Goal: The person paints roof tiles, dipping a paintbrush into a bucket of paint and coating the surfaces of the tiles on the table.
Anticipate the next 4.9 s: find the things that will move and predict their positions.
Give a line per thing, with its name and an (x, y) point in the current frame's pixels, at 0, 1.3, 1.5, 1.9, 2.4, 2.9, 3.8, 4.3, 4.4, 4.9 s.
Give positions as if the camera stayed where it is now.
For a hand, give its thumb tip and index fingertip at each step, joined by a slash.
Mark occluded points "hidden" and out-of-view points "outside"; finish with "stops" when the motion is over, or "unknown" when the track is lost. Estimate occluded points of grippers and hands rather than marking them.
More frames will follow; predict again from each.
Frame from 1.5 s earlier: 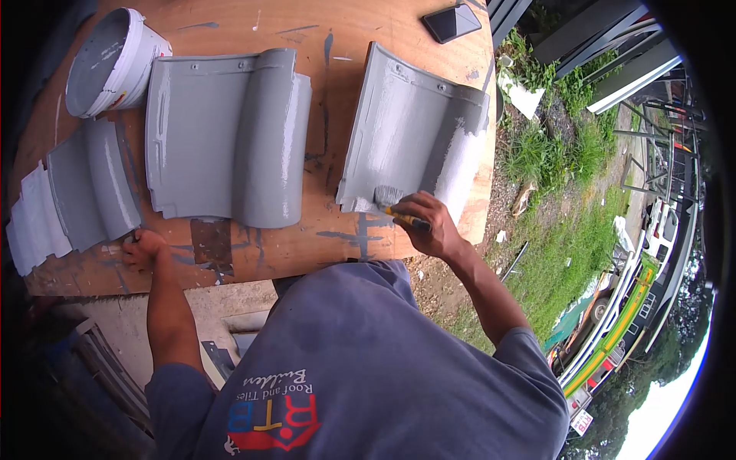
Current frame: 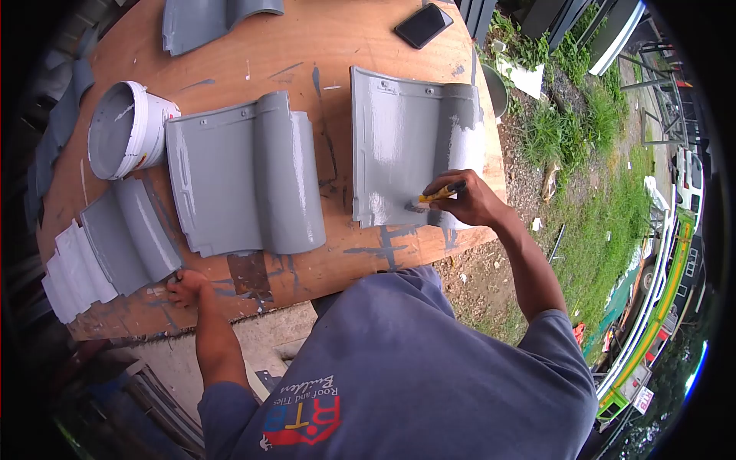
yellow-handled paintbrush: (435, 197) (392, 212) (381, 189) (219, 159) (81, 157) (89, 146) (510, 220) (528, 154) (526, 142) (507, 229)
left hand: (177, 276)/(169, 285) (179, 276)/(172, 286) (180, 275)/(173, 284) (180, 275)/(174, 284) (182, 276)/(175, 283) (182, 276)/(175, 283) (183, 275)/(176, 281) (221, 294)/(205, 289) (236, 304)/(222, 295) (246, 312)/(233, 304)
right hand: (437, 192)/(431, 180) (390, 216)/(385, 203) (380, 201)/(377, 187) (205, 171)/(222, 143) (75, 166)/(87, 151) (83, 154)/(92, 145) (514, 217)/(508, 211) (532, 151)/(523, 151) (528, 141)/(519, 142) (510, 224)/(505, 228)

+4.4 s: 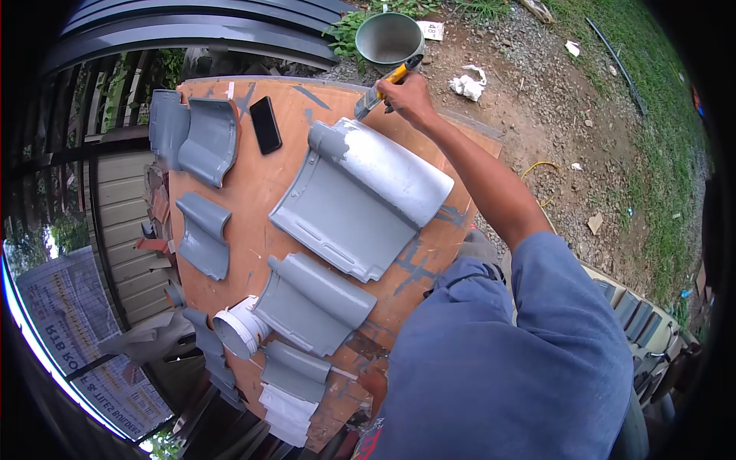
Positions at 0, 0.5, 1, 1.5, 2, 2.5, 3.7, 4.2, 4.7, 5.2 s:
yellow-handled paintbrush: (385, 85) (478, 156) (374, 91) (384, 92) (374, 82) (404, 120) (488, 168) (374, 112) (334, 99) (364, 161)
left hand: (376, 366)/(366, 365) (384, 367)/(376, 366) (383, 370)/(376, 369) (382, 371)/(375, 371) (381, 371)/(375, 370) (386, 374)/(380, 374) (397, 379)/(393, 380) (397, 376)/(394, 377) (405, 376)/(402, 378) (405, 368)/(406, 369)
right hand: (381, 86)/(385, 92) (473, 152)/(478, 157) (370, 91)/(377, 99) (381, 85)/(386, 95) (364, 82)/(373, 91) (402, 113)/(409, 122) (478, 160)/(490, 168) (363, 109)/(367, 117) (328, 91)/(339, 103) (375, 164)/(361, 161)

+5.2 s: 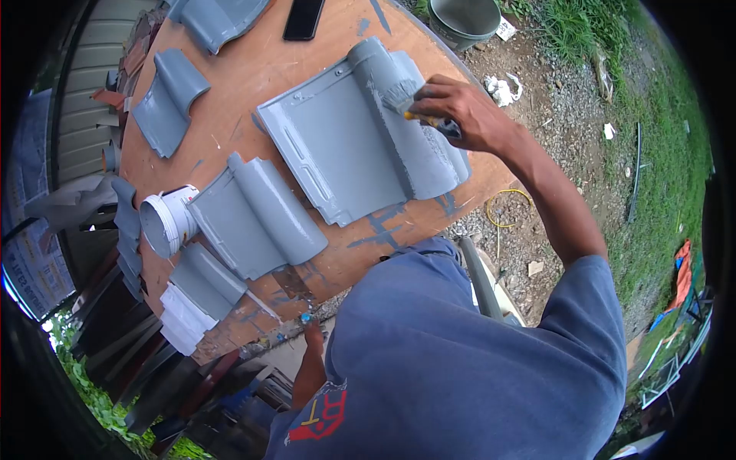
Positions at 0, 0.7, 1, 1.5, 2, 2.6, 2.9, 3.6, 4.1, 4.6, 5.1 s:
yellow-handled paintbrush: (419, 112) (383, 121) (326, 74) (394, 228) (352, 173) (369, 186) (317, 91) (350, 125) (400, 202) (488, 177) (436, 237)
left hand: (319, 317)/(319, 318) (307, 304)/(313, 299) (316, 297)/(322, 297) (310, 299)/(319, 302) (319, 294)/(322, 303) (315, 298)/(322, 305) (320, 297)/(324, 303) (319, 294)/(323, 302) (319, 293)/(321, 297) (324, 297)/(331, 304) (326, 303)/(325, 310)
right hand: (428, 122)/(416, 110) (384, 128)/(388, 118) (330, 82)/(327, 78) (398, 227)/(394, 224) (355, 173)/(346, 171) (369, 188)/(367, 185) (318, 93)/(312, 91) (349, 132)/(354, 126) (413, 200)/(391, 198) (483, 176)/(485, 167) (436, 232)/(440, 224)

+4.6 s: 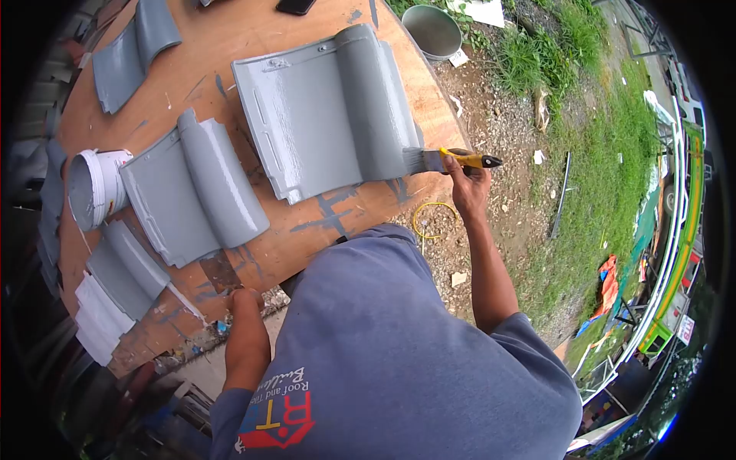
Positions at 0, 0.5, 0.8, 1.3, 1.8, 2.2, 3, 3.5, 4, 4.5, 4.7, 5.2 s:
yellow-handled paintbrush: (451, 160) (403, 209) (445, 190) (456, 157) (403, 157) (390, 48) (416, 57) (448, 149) (376, 28) (344, 155) (330, 72) (353, 4)
left hand: (254, 295)/(260, 304) (256, 301)/(255, 309) (255, 304)/(250, 310) (259, 306)/(256, 313) (257, 303)/(257, 311) (242, 291)/(250, 293) (239, 293)/(245, 294) stops
right hand: (448, 158)/(448, 152) (402, 205)/(409, 195) (433, 188)/(441, 181) (450, 151)/(453, 147) (398, 170)/(397, 156) (394, 58)/(390, 47) (413, 60)/(411, 51) (450, 149)/(445, 139) (375, 36)/(374, 23) (348, 166)/(361, 156) (326, 76)/(339, 69) (340, 8)/(350, 4)

